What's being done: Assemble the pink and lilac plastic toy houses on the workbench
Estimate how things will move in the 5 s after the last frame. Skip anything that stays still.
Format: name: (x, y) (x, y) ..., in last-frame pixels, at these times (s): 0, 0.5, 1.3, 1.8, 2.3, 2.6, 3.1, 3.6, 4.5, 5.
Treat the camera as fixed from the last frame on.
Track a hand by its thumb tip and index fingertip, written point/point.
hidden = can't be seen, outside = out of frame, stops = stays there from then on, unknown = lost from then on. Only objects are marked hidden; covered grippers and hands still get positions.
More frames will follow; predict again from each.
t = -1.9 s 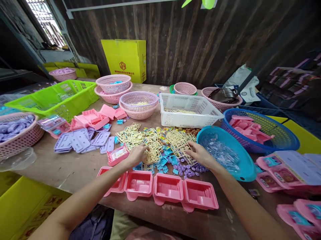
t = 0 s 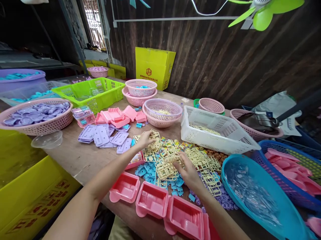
stack of cream plastic frames: (173, 161) (164, 156) (159, 168) (152, 162) (180, 171) (204, 183) (204, 183) (225, 229) (223, 239) (223, 239)
right hand: (174, 161)/(173, 157) (165, 156)/(166, 152) (163, 173)/(158, 162) (159, 171)/(151, 172) (187, 175)/(179, 160) (209, 184)/(203, 179) (208, 182)/(203, 181) (231, 234)/(218, 214) (213, 189)/(208, 183) (208, 182)/(207, 184)

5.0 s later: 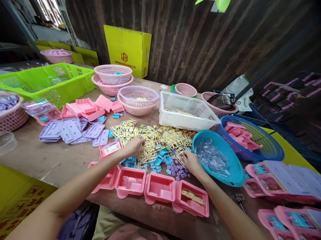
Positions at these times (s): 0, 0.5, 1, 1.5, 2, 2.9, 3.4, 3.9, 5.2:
stack of cream plastic frames: hidden (172, 138) (171, 137) (176, 137) (158, 138) (151, 139) (164, 133) (132, 145) (139, 176)
left hand: (142, 151)/(143, 148) (150, 145)/(151, 141) (166, 146)/(167, 142) (170, 141)/(169, 145) (138, 135)/(139, 129) (151, 124)/(150, 123) (158, 126)/(157, 125) (113, 149)/(112, 146) (118, 146)/(118, 147)
right hand: (183, 156)/(182, 158) (179, 141)/(177, 142) (175, 144)/(174, 140) (180, 134)/(181, 137) (161, 140)/(164, 142) (157, 143)/(152, 138) (170, 136)/(165, 135) (140, 146)/(129, 137) (147, 172)/(140, 174)

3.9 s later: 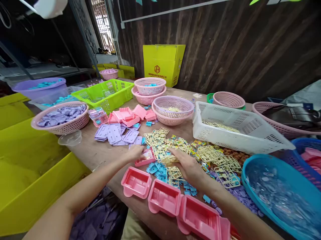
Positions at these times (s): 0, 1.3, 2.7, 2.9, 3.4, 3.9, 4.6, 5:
stack of cream plastic frames: (170, 159) (180, 200) (194, 210) (192, 209) (197, 213) (200, 215) stops
left hand: (145, 156)/(144, 154) (152, 156)/(152, 157) (190, 214)/(192, 192) (192, 216)/(192, 189) (197, 236)/(199, 201) (185, 186)/(186, 175) (184, 171)/(181, 174) (164, 145)/(168, 144)
right hand: (176, 161)/(165, 150) (186, 195)/(178, 196) (202, 209)/(195, 203) (198, 210)/(192, 199) (200, 216)/(193, 195) (224, 174)/(227, 165) (187, 177)/(181, 172) (186, 178)/(180, 175)

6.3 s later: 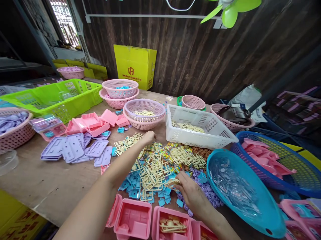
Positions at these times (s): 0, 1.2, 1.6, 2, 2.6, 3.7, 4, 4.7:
stack of cream plastic frames: (172, 182) (144, 149) (136, 146) (136, 143) (146, 170) (127, 209) (130, 216) (135, 216)
left hand: (159, 140)/(157, 137) (117, 160)/(117, 159) (116, 174)/(115, 167) (116, 169)/(115, 165) (117, 163)/(117, 166) (130, 225)/(133, 195) (130, 222)/(134, 195) (179, 155)/(177, 148)
right hand: (179, 184)/(175, 187) (147, 151)/(146, 147) (136, 148)/(139, 145) (138, 141)/(139, 140) (148, 172)/(144, 168) (132, 210)/(128, 203) (126, 223)/(126, 196) (192, 159)/(191, 153)

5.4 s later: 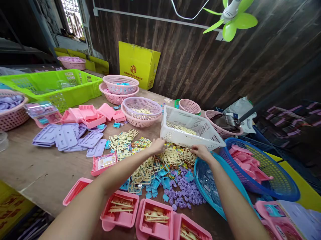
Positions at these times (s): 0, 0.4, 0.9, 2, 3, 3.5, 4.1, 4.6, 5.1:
stack of cream plastic frames: (188, 152) (185, 147) (179, 149) (157, 153) (151, 148) (136, 173) (139, 183) (138, 185) (137, 190)
left hand: (167, 148)/(165, 144) (151, 143)/(150, 140) (129, 156)/(125, 155) (158, 152)/(157, 156) (141, 148)/(141, 150) (106, 164)/(108, 158) (108, 163)/(109, 161) (108, 162)/(108, 158) (110, 154)/(105, 157)
right hand: (191, 150)/(189, 152) (191, 145)/(189, 146) (178, 144)/(179, 149) (153, 161)/(155, 148) (148, 148)/(148, 145) (127, 174)/(129, 174) (131, 185)/(137, 189) (132, 188)/(136, 193) (132, 192)/(135, 197)

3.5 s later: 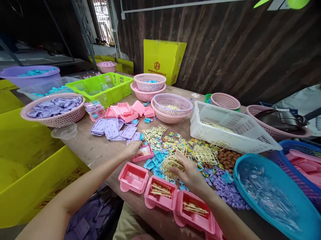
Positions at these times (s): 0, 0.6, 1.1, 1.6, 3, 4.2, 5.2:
stack of cream plastic frames: (173, 165) (177, 174) (174, 175) (172, 179) (143, 163) (133, 163) (137, 172)
left hand: (142, 154)/(142, 149) (143, 153)/(143, 152) (143, 152)/(143, 149) (145, 145)/(141, 147) (134, 166)/(138, 146) (126, 177)/(130, 160) (133, 167)/(136, 155)
right hand: (169, 164)/(169, 164) (174, 174)/(179, 179) (174, 177)/(179, 183) (174, 181)/(178, 185) (141, 169)/(138, 157) (135, 169)/(132, 164) (144, 170)/(142, 158)

